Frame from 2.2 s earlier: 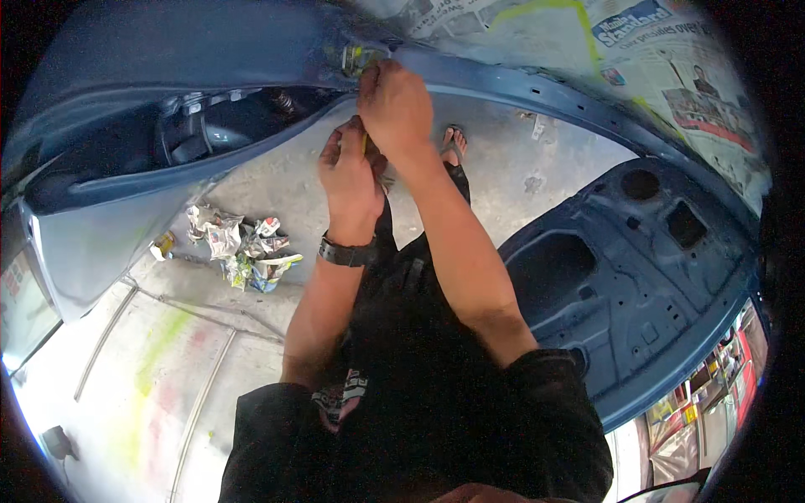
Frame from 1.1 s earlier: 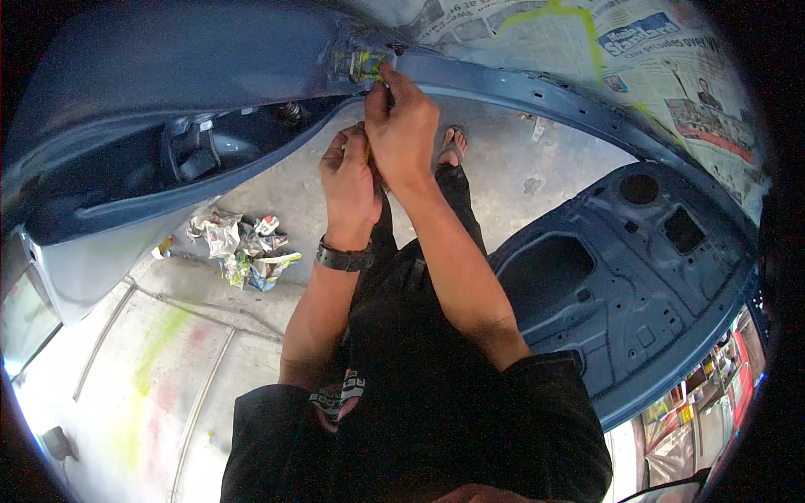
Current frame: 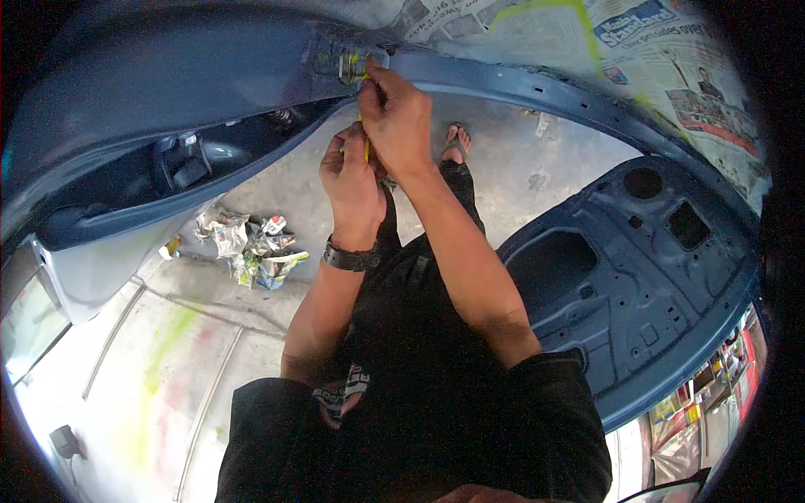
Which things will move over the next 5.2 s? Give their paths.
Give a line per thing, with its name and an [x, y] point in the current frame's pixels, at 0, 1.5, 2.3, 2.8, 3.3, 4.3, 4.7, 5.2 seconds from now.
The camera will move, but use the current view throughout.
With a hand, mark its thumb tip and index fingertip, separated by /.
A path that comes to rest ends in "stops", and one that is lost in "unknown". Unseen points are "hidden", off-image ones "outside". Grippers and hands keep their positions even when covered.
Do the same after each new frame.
yellow utility knife: [365, 136] [383, 154] [363, 170] [364, 169] [368, 171] [375, 150] hidden hidden
left hand: [355, 131]/[367, 127] [371, 139]/[384, 134] [353, 185]/[365, 190] [356, 185]/[365, 184] [358, 186]/[368, 187] [363, 132]/[376, 133] [380, 125]/[396, 115] [382, 117]/[400, 107]
right hand: [370, 86]/[372, 65] [367, 101]/[368, 80] [366, 66]/[364, 56] [371, 84]/[363, 63] [386, 89]/[392, 71] [378, 84]/[383, 83] [382, 75]/[389, 71] [384, 78]/[391, 79]

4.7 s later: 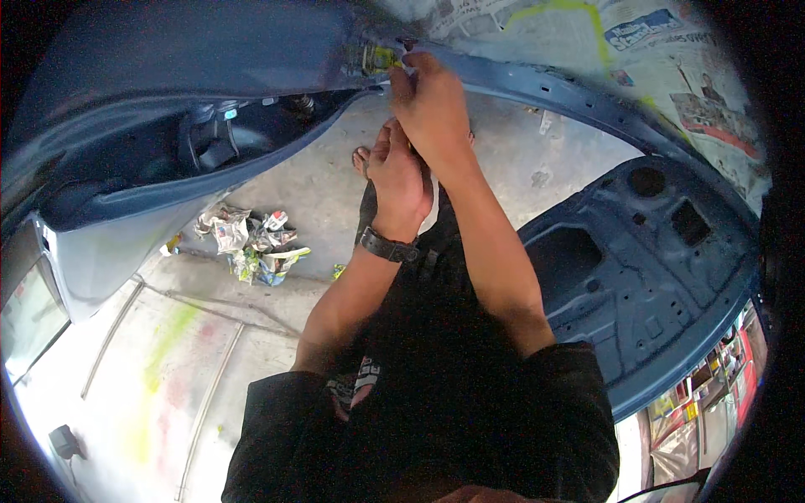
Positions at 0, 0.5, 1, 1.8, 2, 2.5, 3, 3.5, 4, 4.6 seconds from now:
left hand: [397, 119]/[412, 109] [399, 111]/[416, 101] [419, 103]/[439, 89] [372, 188]/[383, 193] [365, 189]/[376, 195] [369, 190]/[378, 197] [359, 194]/[371, 199] [357, 197]/[370, 202] [373, 193]/[386, 199] [379, 189]/[391, 194]
right hand: [401, 69]/[407, 66] [402, 72]/[407, 73] [393, 66]/[397, 69] [387, 75]/[388, 59] [383, 86]/[385, 61] [387, 92]/[388, 63] [409, 65]/[401, 58] [393, 54]/[388, 62] [390, 50]/[383, 64] [398, 48]/[389, 64]

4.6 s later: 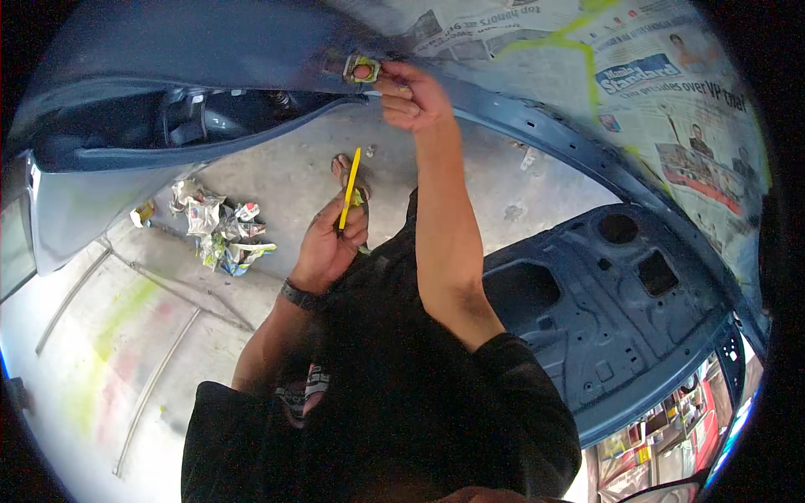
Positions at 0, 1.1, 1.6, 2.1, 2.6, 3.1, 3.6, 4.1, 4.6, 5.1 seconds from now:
yellow utility knife: [350, 190] [349, 194] [380, 136] hidden hidden hidden [396, 106] [389, 109] [381, 147] [372, 189]
left hand: [341, 195]/[352, 202] [341, 199]/[352, 208] [373, 144]/[387, 142] [375, 126]/[391, 114] [381, 127]/[396, 120] [402, 113]/[419, 97] [395, 119]/[413, 114] [393, 118]/[409, 104] [411, 105]/[428, 95] [359, 200]/[377, 204]
right hand: [389, 63]/[377, 76] [370, 81]/[380, 68] [381, 98]/[386, 96] [382, 82]/[386, 77] [386, 85]/[387, 82] [381, 72]/[382, 69] [391, 85]/[398, 73] [384, 81]/[388, 72] [389, 77]/[388, 70] [377, 68]/[388, 73]

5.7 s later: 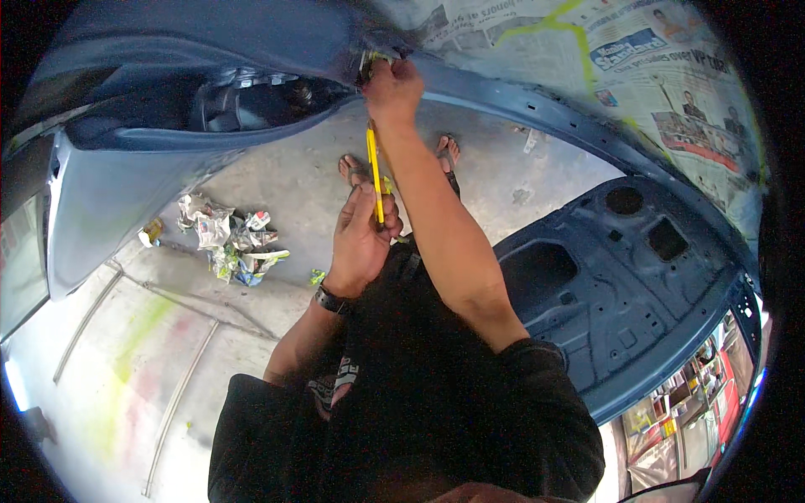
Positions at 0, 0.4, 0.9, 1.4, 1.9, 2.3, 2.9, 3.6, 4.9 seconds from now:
left hand: [365, 186]/[382, 189] [360, 192]/[376, 197] [363, 191]/[379, 198] [360, 186]/[377, 195] [354, 192]/[373, 196] [363, 188]/[383, 194] [373, 187]/[391, 195] [362, 191]/[380, 195] [367, 202]/[383, 204]
right hand: [376, 65]/[375, 69] [374, 63]/[372, 67] [376, 57]/[377, 64] [384, 58]/[379, 60] [413, 66]/[387, 82] [393, 50]/[370, 64] [376, 54]/[357, 61] [396, 51]/[380, 61] [383, 60]/[382, 55]

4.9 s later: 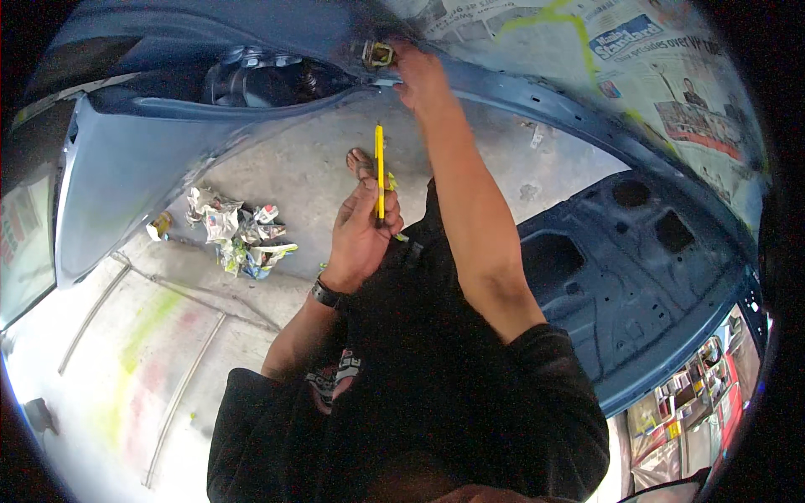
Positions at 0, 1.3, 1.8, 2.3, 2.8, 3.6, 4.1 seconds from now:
yellow-green masking tape scrap: [381, 54] [381, 54] [381, 54] [381, 54] [387, 53] [402, 48] [412, 61]
right hand: [388, 51]/[388, 47] [392, 46]/[398, 50] [392, 39]/[395, 44] [415, 56]/[400, 52] [407, 49]/[394, 46] [382, 56]/[392, 45] [397, 63]/[407, 50]

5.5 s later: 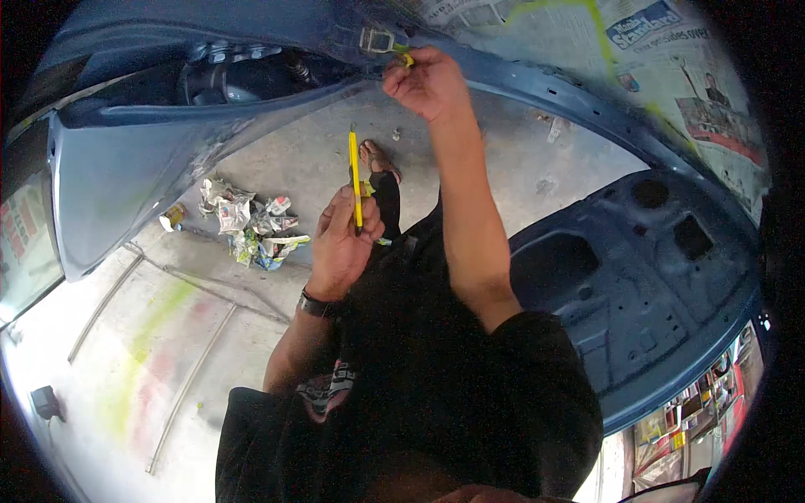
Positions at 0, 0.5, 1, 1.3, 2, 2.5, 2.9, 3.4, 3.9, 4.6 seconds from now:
yellow utility knife: [356, 180] [379, 177] [351, 181] [350, 184] [406, 149] [392, 169] [419, 159] [401, 174] [390, 192] [384, 191]
yellow-green masking tape scrap: [404, 58] [388, 52] [398, 42] [466, 19] [401, 173] [401, 179] [405, 192] hidden hidden hidden
left hand: [345, 191]/[364, 196] [368, 187]/[386, 190] [341, 194]/[360, 195] [340, 195]/[358, 198] [382, 162]/[406, 152] [384, 174]/[401, 178] [393, 170]/[416, 172] [390, 182]/[396, 191] [380, 196]/[391, 209] [373, 197]/[385, 210]
right hand: [413, 49]/[407, 52] [388, 52]/[381, 66] [396, 46]/[393, 49] [470, 17]/[463, 26] [420, 185]/[416, 172] [415, 225]/[409, 195] [432, 200]/[436, 169] [416, 193]/[415, 175] [388, 28]/[377, 38] [387, 30]/[385, 33]

